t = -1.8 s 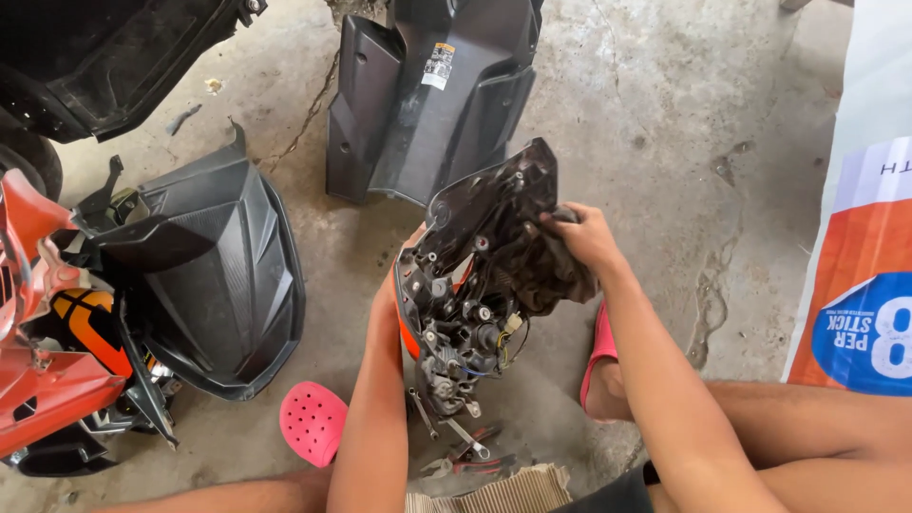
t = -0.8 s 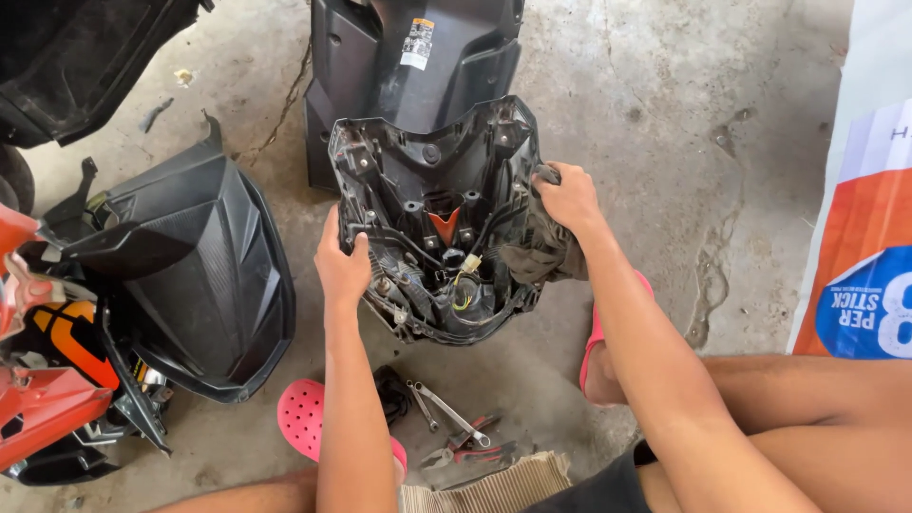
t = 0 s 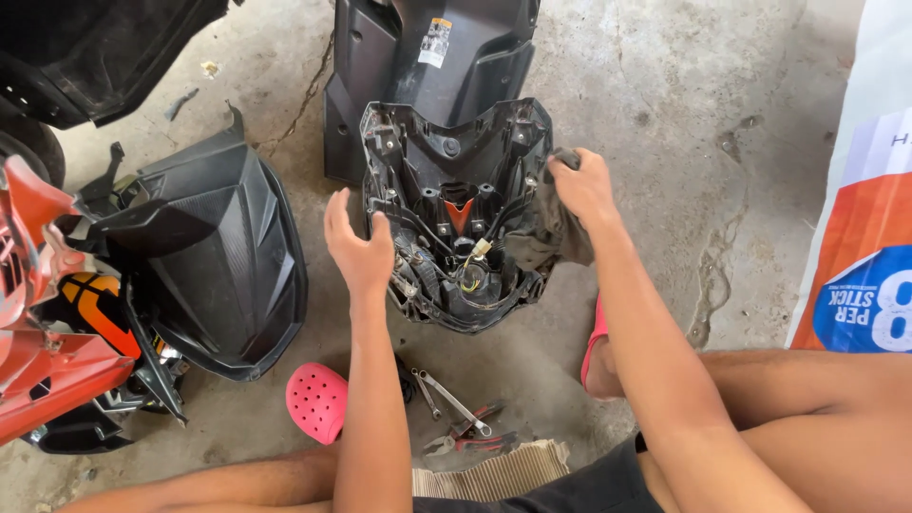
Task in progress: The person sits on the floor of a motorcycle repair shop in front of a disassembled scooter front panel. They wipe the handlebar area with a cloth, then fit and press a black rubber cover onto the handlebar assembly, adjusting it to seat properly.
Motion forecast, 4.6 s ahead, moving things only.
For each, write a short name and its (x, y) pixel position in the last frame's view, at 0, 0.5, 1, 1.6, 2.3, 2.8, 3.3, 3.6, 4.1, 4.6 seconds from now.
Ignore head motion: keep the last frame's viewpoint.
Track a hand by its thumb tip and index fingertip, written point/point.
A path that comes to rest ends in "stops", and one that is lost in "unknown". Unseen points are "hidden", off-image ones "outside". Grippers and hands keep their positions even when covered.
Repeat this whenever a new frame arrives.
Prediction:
black scooter front panel assembly: (456, 211) (456, 211) (459, 248) (442, 206) (445, 183) (436, 223) (448, 237) (450, 220) (464, 243) (464, 243)
grey-brown cloth rag: (553, 228) (424, 227) (407, 179) (419, 158) (404, 202) (485, 232) (410, 245) (411, 235) (514, 250) (611, 231)
left hand: (381, 213)/(351, 185) (423, 214)/(423, 202) (390, 239)/(359, 226) (376, 241)/(357, 225) (375, 244)/(356, 224) (381, 241)/(358, 231) (371, 246)/(359, 240) (370, 243)/(357, 239) (425, 254)/(432, 229) (463, 289)/(462, 273)
right hand: (546, 161)/(549, 163) (416, 237)/(423, 191) (437, 214)/(433, 185) (449, 182)/(450, 183) (413, 221)/(423, 230) (494, 200)/(499, 188) (426, 270)/(431, 250) (428, 244)/(421, 229) (528, 206)/(541, 193) (569, 207)/(576, 191)

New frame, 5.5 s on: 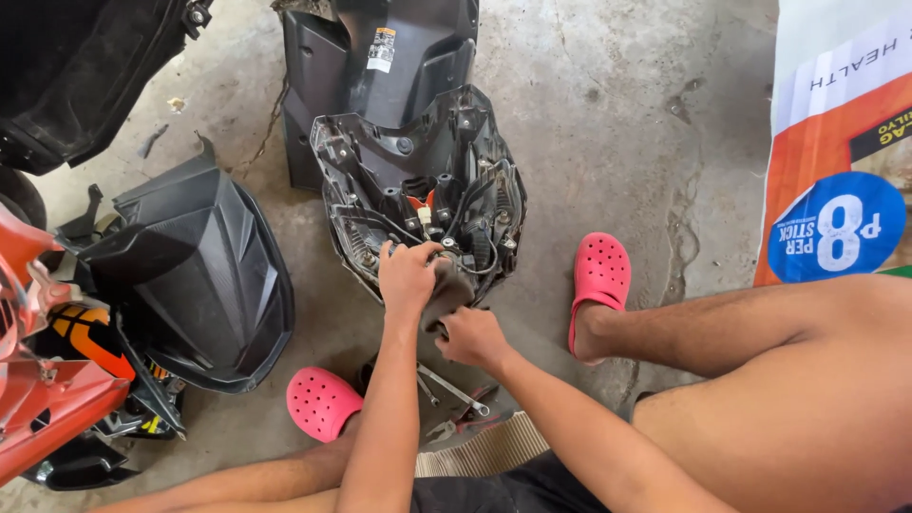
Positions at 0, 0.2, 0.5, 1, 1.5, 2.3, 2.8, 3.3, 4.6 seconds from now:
grey-brown cloth rag: (449, 289) (476, 334) (479, 242) (573, 190) stops
black rubber cover: (369, 376) (369, 376) (369, 376) (388, 400) (385, 244) (371, 192) (444, 169) (368, 122) (450, 117)
left hand: (440, 262)/(440, 254) (431, 262)/(423, 247) (316, 286)/(312, 301) (378, 381)/(377, 377) (358, 253)/(355, 259) (383, 157)/(380, 152) (447, 201)/(443, 169) (383, 130)/(369, 84) (407, 159)/(374, 75)
right hand: (444, 332)/(450, 321) (466, 319)/(471, 314) (541, 209)/(544, 191) (402, 310)/(395, 304) (412, 261)/(405, 241) (385, 187)/(406, 195) (436, 88)/(437, 103) (407, 131)/(406, 137) (488, 77)/outside

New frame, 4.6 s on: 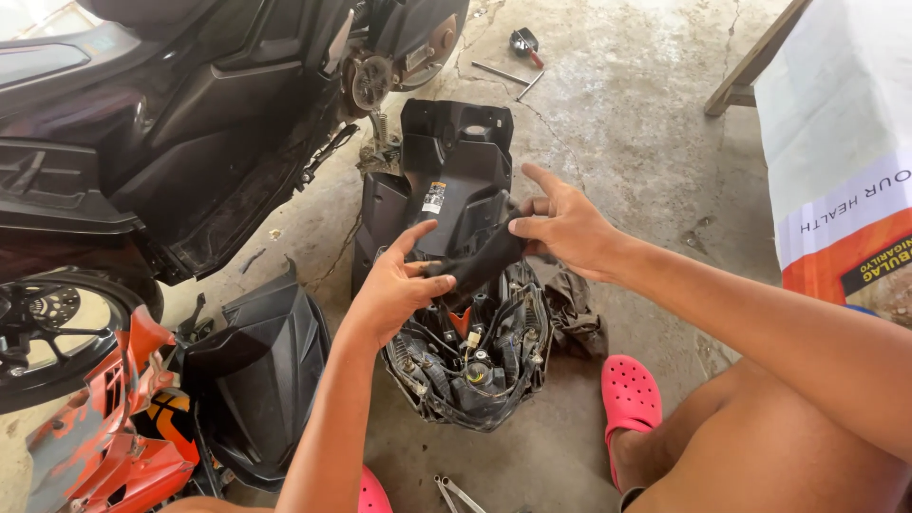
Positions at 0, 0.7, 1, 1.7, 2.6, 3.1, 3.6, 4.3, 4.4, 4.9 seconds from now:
black rubber cover: (482, 254) (467, 248) (486, 251) (467, 252) (466, 243) (466, 248) (468, 245) (471, 242) (471, 242) (459, 248)
left hand: (448, 281)/(428, 221) (417, 247)/(400, 241) (445, 257)/(432, 243) (427, 231)/(422, 212) (421, 240)/(428, 194) (423, 244)/(429, 199) (418, 243)/(423, 197) (422, 243)/(426, 196) (421, 242)/(424, 195) (419, 237)/(420, 189)
right hand: (510, 227)/(522, 163) (516, 219)/(507, 196) (519, 234)/(497, 184) (511, 194)/(513, 186) (510, 202)/(515, 186) (519, 215)/(519, 191) (527, 201)/(518, 191) (539, 190)/(524, 175) (534, 196)/(521, 175) (515, 234)/(507, 202)

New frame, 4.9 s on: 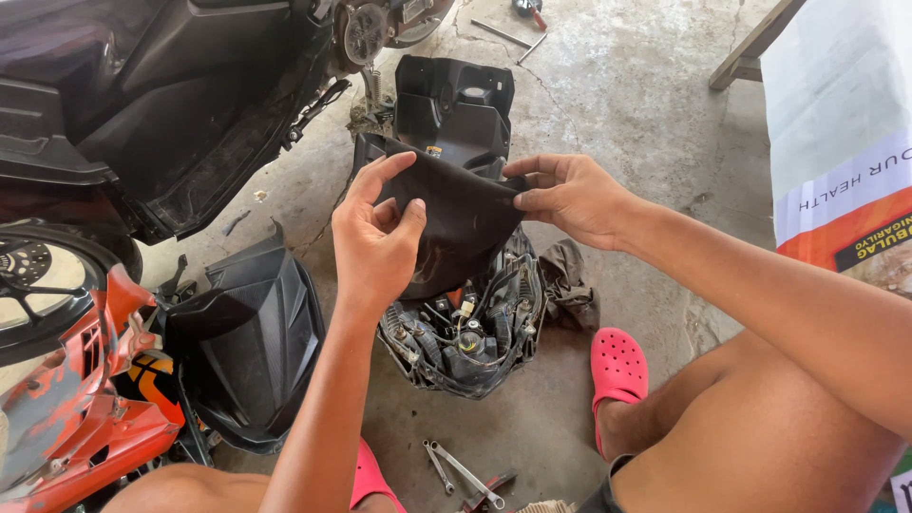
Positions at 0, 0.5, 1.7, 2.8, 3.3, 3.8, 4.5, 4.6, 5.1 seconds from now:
black rubber cover: (456, 219) (460, 217) (455, 215) (514, 274) (489, 284) (454, 252) (466, 275) (452, 288) (479, 282)
left hand: (414, 206)/(417, 154) (415, 208)/(417, 156) (404, 214)/(403, 160) (487, 294)/(475, 275) (450, 286)/(439, 267) (408, 257)/(404, 254) (459, 283)/(446, 272) (464, 289)/(446, 274) (481, 302)/(480, 287)
right hand: (515, 206)/(507, 173) (520, 192)/(505, 174) (517, 199)/(510, 172) (505, 256)/(491, 244) (523, 260)/(507, 248) (521, 241)/(507, 225) (480, 258)/(477, 274) (472, 269)/(455, 278) (466, 249)/(467, 258)

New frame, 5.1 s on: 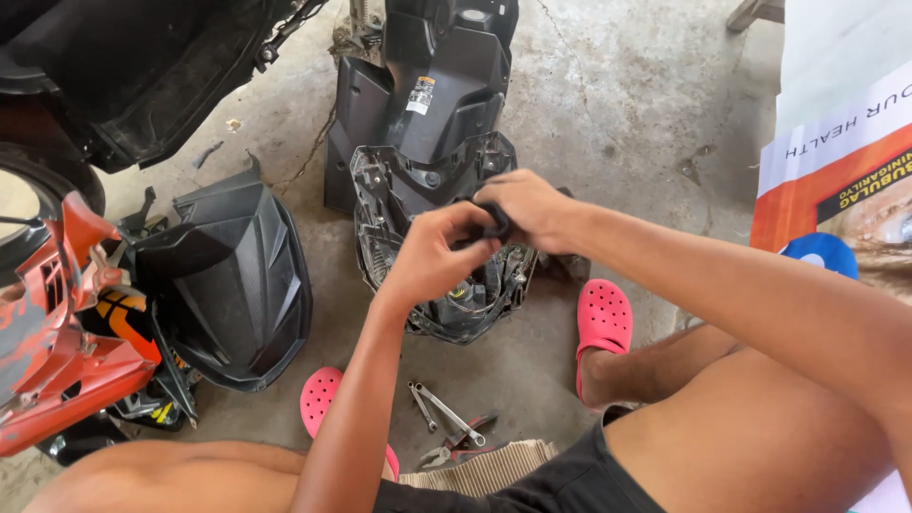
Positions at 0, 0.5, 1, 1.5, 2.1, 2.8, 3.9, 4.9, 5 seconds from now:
black rubber cover: (489, 222) (491, 269) (453, 316) (436, 338) (445, 351) (452, 322) (453, 328) (416, 400) (423, 345)
left hand: (492, 243)/(491, 227) (462, 272)/(453, 270) (443, 292)/(445, 287) (427, 317)/(448, 312) (440, 310)/(441, 323) (443, 303)/(435, 300) (452, 332)/(438, 326) (423, 283)/(420, 292) (427, 284)/(422, 299)
right hand: (475, 186)/(477, 196) (513, 270)/(523, 239) (471, 278)/(463, 283) (447, 294)/(435, 308) (445, 290)/(436, 306) (457, 293)/(463, 300) (444, 313)/(452, 321) (436, 388)/(421, 383) (445, 349)/(433, 338)

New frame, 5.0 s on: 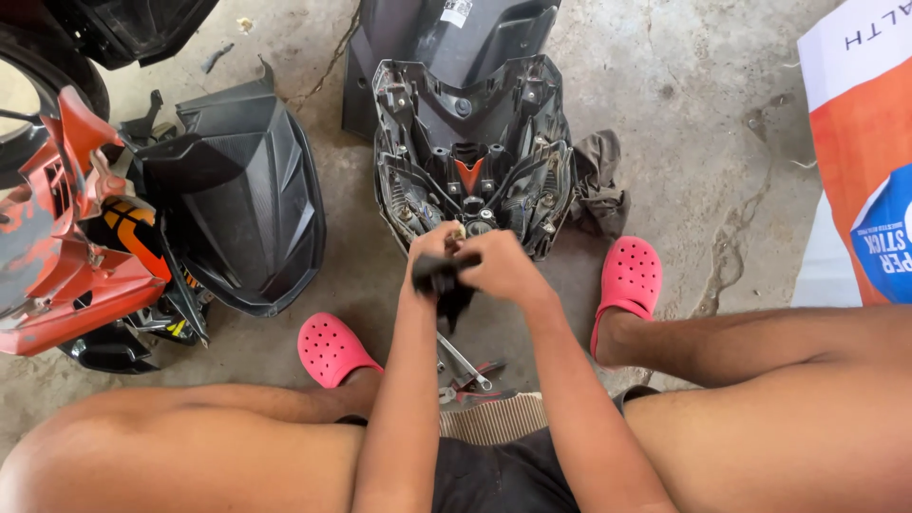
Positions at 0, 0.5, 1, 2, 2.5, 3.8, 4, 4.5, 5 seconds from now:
black rubber cover: (445, 281) (479, 250) (513, 208) (477, 206) (458, 226) (441, 227) (439, 228) (449, 236) (477, 198)
left hand: (454, 218)/(447, 234) (482, 247)/(474, 239) (470, 274)/(467, 272) (472, 283)/(463, 290) (481, 289)/(473, 288) (479, 289)/(471, 289) (479, 291)/(474, 290) (483, 291)/(479, 298) (486, 283)/(481, 287)
right hand: (467, 287)/(455, 274) (477, 228)/(470, 235) (509, 208)/(513, 215) (467, 227)/(469, 222) (444, 240)/(451, 233) (433, 232)/(435, 216) (432, 233)/(435, 219) (438, 224)/(445, 228) (481, 199)/(481, 183)

